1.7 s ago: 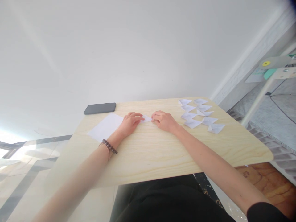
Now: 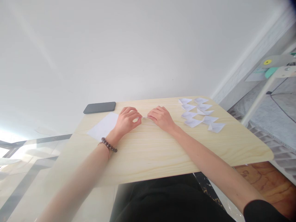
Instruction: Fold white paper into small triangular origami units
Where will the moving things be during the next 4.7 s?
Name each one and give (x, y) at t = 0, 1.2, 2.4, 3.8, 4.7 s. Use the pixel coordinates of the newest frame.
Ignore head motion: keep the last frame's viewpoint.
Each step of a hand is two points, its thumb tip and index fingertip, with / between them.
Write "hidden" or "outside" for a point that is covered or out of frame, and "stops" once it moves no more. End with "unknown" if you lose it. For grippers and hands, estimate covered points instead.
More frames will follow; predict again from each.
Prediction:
left hand: (140, 118)/(141, 119) (140, 119)/(142, 120) (140, 120)/(142, 120) (138, 118)/(140, 118) (131, 115)/(135, 114)
right hand: (150, 117)/(149, 118) (150, 118)/(149, 120) (147, 119)/(146, 120) (155, 115)/(153, 116) (155, 113)/(153, 114)

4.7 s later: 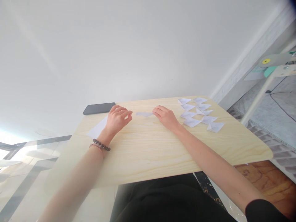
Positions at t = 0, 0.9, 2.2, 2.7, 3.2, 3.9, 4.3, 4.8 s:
left hand: (130, 115)/(134, 114) (133, 116)/(135, 116) (137, 117)/(141, 113) (143, 121)/(144, 110) (141, 117)/(141, 117) (140, 118)/(139, 121) (141, 116)/(141, 116) (140, 116)/(142, 113)
right hand: (154, 113)/(152, 114) (153, 114)/(152, 115) (149, 115)/(149, 111) (148, 116)/(148, 114) (147, 116)/(145, 119) (149, 115)/(148, 116) (149, 116)/(146, 118) (151, 112)/(148, 112)

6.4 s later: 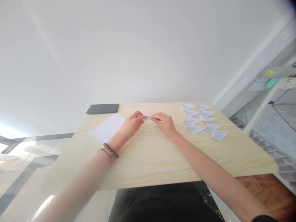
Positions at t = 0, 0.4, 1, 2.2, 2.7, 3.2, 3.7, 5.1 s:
white paper folded into a triangle: (148, 118) (147, 119) (139, 129) (139, 131) (140, 132) (140, 133) (140, 132) (146, 119)
left hand: (143, 121)/(148, 118) (145, 121)/(146, 117) (146, 120)/(145, 123) (147, 124)/(145, 126) (147, 125)/(147, 128) (147, 125)/(146, 128) (146, 125)/(146, 128) (146, 123)/(144, 119)
right hand: (154, 119)/(150, 118) (153, 119)/(152, 114) (151, 123)/(147, 122) (151, 126)/(149, 131) (151, 127)/(150, 132) (152, 127)/(151, 133) (151, 127)/(153, 133) (153, 122)/(151, 119)

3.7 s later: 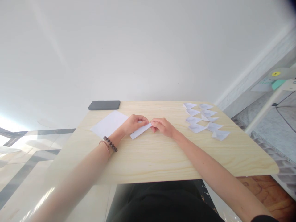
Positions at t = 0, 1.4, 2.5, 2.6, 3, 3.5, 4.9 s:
white paper folded into a triangle: (141, 129) (148, 117) (150, 115) stops
left hand: (148, 123)/(147, 126) (148, 121)/(145, 116) (143, 113)/(143, 114) (144, 113)/(143, 114) (146, 116)/(144, 116) stops
right hand: (153, 124)/(154, 131) (155, 119)/(152, 116) (157, 116)/(156, 115) stops

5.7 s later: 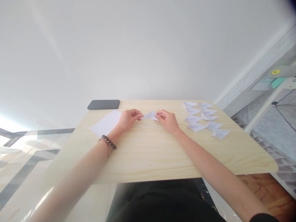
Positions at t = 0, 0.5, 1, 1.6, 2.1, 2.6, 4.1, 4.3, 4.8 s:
left hand: (143, 115)/(142, 117) (145, 118)/(144, 117) (145, 119)/(143, 118) (143, 116)/(142, 120) (145, 117)/(143, 120) (146, 117)/(145, 123) (145, 116)/(147, 120) (146, 118)/(147, 121) (147, 120)/(146, 124)

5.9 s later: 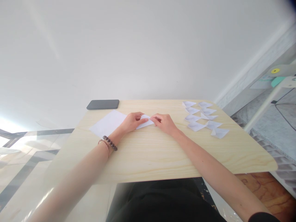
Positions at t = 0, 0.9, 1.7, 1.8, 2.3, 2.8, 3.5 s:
white paper folded into a triangle: (145, 121) (145, 121) (145, 121) (145, 121) (146, 118) (147, 117) (149, 116)
left hand: (148, 119)/(147, 119) (145, 115)/(145, 120) (146, 117)/(145, 119) (146, 117)/(146, 118) (148, 121)/(147, 120) (149, 124)/(149, 112) (150, 123)/(147, 113)
right hand: (152, 119)/(152, 122) (153, 118)/(151, 121) (153, 118)/(152, 120) (153, 117)/(152, 120) (154, 117)/(153, 118) (155, 116)/(155, 114) (152, 120)/(152, 120)

